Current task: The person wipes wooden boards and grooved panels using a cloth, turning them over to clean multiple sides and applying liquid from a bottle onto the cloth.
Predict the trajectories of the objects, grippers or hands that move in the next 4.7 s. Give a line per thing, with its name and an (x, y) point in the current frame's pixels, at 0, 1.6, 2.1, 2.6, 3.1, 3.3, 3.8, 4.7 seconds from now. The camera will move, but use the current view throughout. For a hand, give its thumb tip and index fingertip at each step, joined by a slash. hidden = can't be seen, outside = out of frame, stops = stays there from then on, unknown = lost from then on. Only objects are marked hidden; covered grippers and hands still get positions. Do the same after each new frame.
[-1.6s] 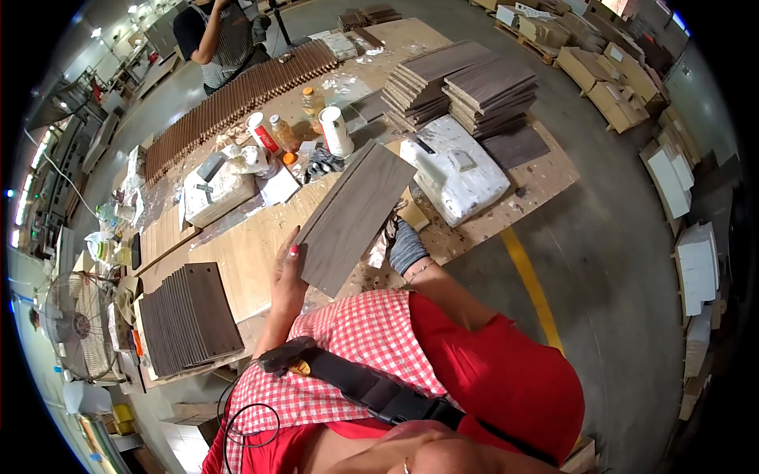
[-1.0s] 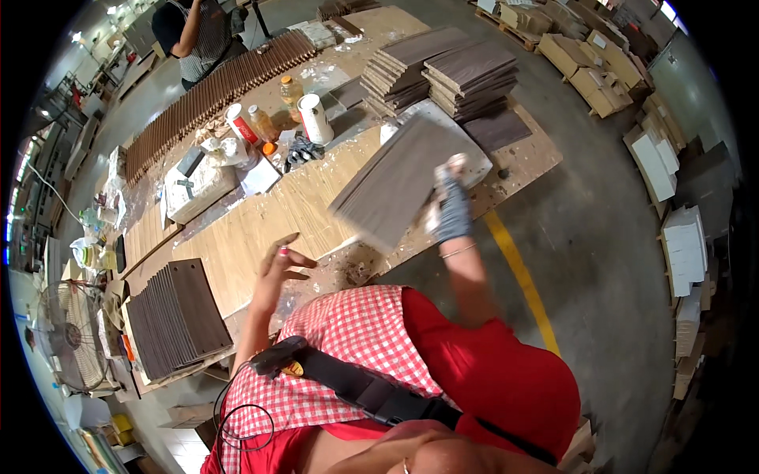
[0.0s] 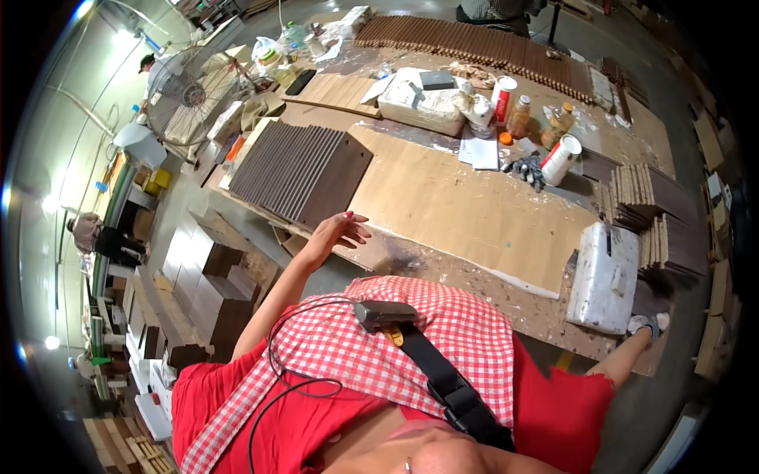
grey-brown grooved wooden board: (646, 299) (535, 233) stops
stained white cloth: (650, 322) (353, 223) (362, 177) (390, 178) (405, 180) (407, 180) (407, 181) (414, 185)
left hand: (344, 213)/(365, 220) (321, 221)/(321, 186) (319, 222)/(318, 187) (298, 195)/(299, 170) (250, 149)/(246, 142) stops
right hand: (660, 324)/(658, 334) (353, 242)/(342, 223) (353, 192)/(356, 177) (364, 181)/(382, 181) (383, 188)/(402, 177) (385, 190)/(404, 178) (384, 187)/(404, 178) (390, 191)/(409, 179)

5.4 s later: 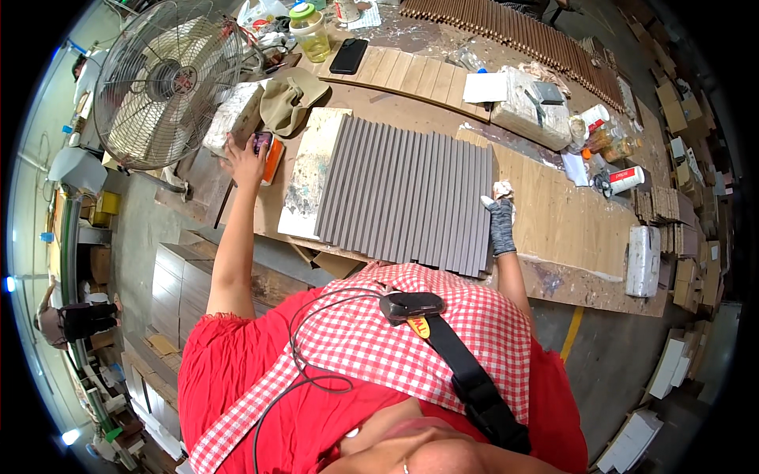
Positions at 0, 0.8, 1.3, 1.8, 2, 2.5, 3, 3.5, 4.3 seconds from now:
grey-brown grooved wooden board: (491, 191) (491, 191) (491, 191) (481, 196) (483, 196) (492, 184) (484, 179) (488, 180) (490, 175)
stained white cloth: (502, 190) (503, 191) (502, 196) (485, 221) (493, 159) (493, 205) (493, 184) (499, 187) (500, 187)
left hand: (264, 145)/(251, 135) (267, 145)/(255, 136) (271, 142)/(255, 130) (362, 179)/(357, 154) (468, 215)/(473, 180) (428, 212)/(435, 195) (231, 187)/(225, 184) (239, 173)/(240, 183) (243, 170)/(241, 183)
right hand: (478, 198)/(494, 185) (480, 198)/(495, 185) (478, 199)/(491, 191) (470, 238)/(475, 216) (482, 174)/(478, 168) (479, 220)/(484, 204) (470, 198)/(483, 182) (476, 198)/(489, 184) (477, 198)/(492, 183)

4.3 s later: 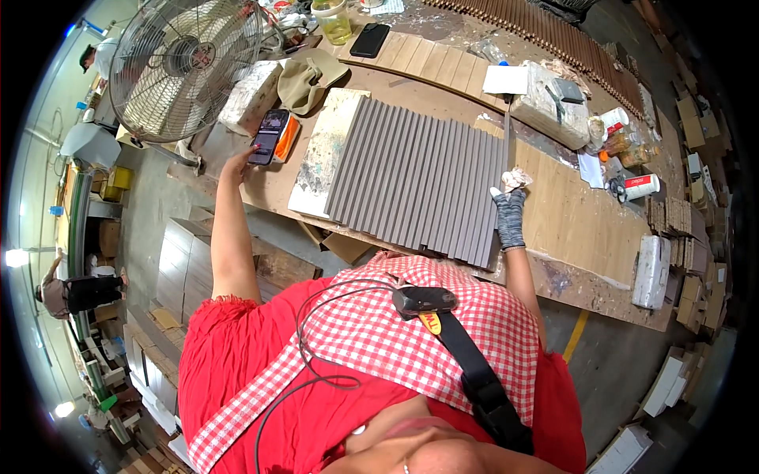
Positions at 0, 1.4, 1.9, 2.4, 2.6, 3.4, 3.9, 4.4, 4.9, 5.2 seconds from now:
grey-brown grooved wooden board: (506, 166) (499, 174) (511, 173) (503, 174) (536, 196) (610, 238) (595, 238) (605, 240) stops
stained white cloth: (515, 180) (510, 195) (506, 190) (515, 241) (564, 228) (594, 240) (660, 157) (633, 133) (640, 135) (652, 168)
amber plastic bottle with orange cap: (638, 154) (638, 154) (638, 154) (638, 154) (638, 154) (638, 154) (638, 154) (621, 153) (625, 149) (654, 135)
left hand: (257, 145)/(254, 157) (220, 156)/(226, 148) (497, 191)/(485, 166) (482, 191)/(477, 182) (509, 209)/(511, 201) (584, 254)/(582, 246) (569, 257)/(570, 245) (575, 261)/(581, 246) stops
right hand: (491, 189)/(507, 176) (487, 202)/(495, 194) (493, 201)/(496, 184) (509, 251)/(509, 242) (557, 240)/(562, 228) (586, 257)/(592, 236) (657, 165)/(657, 156) (632, 137)/(635, 127) (639, 135)/(639, 131) (661, 156)/(657, 150)

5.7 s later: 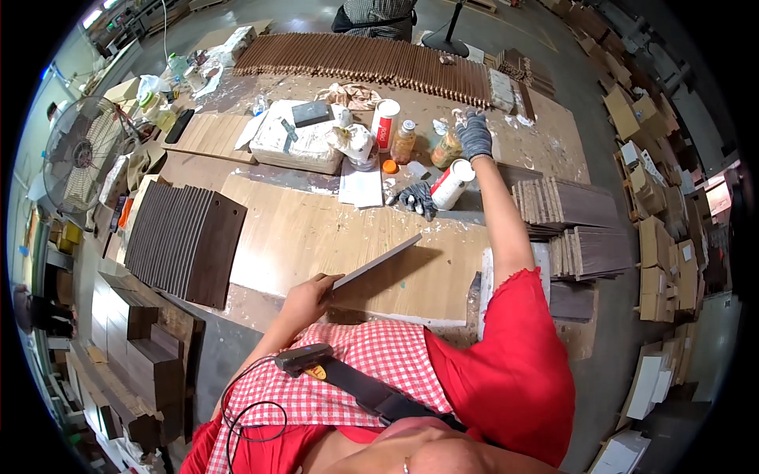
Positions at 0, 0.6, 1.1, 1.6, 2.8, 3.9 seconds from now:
grey-brown grooved wooden board: (375, 262) (352, 256) (331, 251) (332, 242) (326, 258) (326, 269)
stained white cloth: (465, 117) (458, 105) (323, 208) (340, 200) (336, 222) (370, 223)
left hand: (331, 298)/(341, 277) (297, 276)/(300, 270) (316, 246)/(304, 244) (320, 226)/(306, 229) (293, 246)/(288, 218) (269, 263)/(284, 260)
right hand: (457, 125)/(467, 114) (450, 114)/(454, 104) (332, 218)/(320, 210) (347, 205)/(338, 197) (341, 225)/(330, 224) (368, 229)/(370, 216)

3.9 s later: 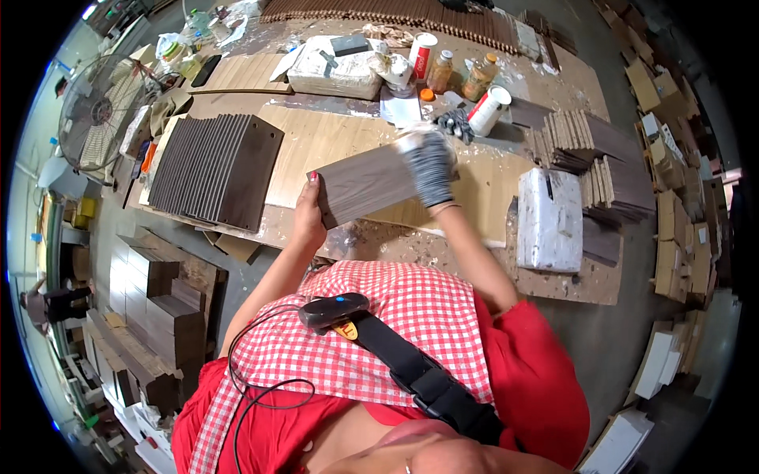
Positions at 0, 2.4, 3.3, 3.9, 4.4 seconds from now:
grey-brown grooved wooden board: (370, 184) (368, 201) (402, 191) (487, 219) (481, 213)
stained white cloth: (415, 139) (373, 183) (475, 208) (513, 280) (506, 193)
left hand: (313, 177)/(326, 177) (332, 223)/(336, 212) (343, 211)/(346, 200) (452, 253)/(453, 230) (257, 195)/(228, 169)
right hand: (414, 143)/(415, 133) (372, 187)/(368, 180) (487, 197)/(480, 192) (530, 276)/(532, 265) (503, 207)/(505, 201)

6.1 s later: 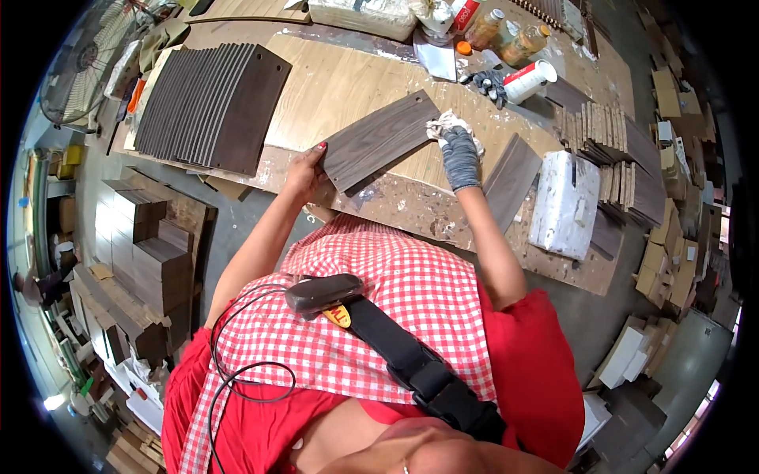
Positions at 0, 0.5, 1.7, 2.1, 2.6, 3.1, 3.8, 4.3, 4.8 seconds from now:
grey-brown grooved wooden board: (379, 141) (386, 131) (396, 158) (413, 154) (397, 138) (388, 139) (405, 138) stops
stained white cloth: (451, 127) (458, 101) (463, 134) (383, 130) (482, 135) (481, 151) stops
small metal scraper blade: (584, 216) (584, 216) (584, 216) (584, 216) hidden hidden (338, 161) (346, 156) (351, 142)
left hand: (322, 145)/(328, 149) (340, 156)/(339, 147) (333, 174)/(330, 150) (348, 172)/(353, 160) (333, 164)/(336, 152) (338, 136)/(347, 136) (347, 130)/(354, 138) (357, 129)/(362, 138) (352, 137)/(361, 141)
right hand: (449, 139)/(443, 125) (458, 122)/(454, 112) (441, 139)/(439, 135) (374, 150)/(361, 138) (481, 139)/(483, 127) (583, 210)/(589, 207) (345, 170)/(336, 162) (359, 162)/(348, 154) (363, 153)/(355, 139)

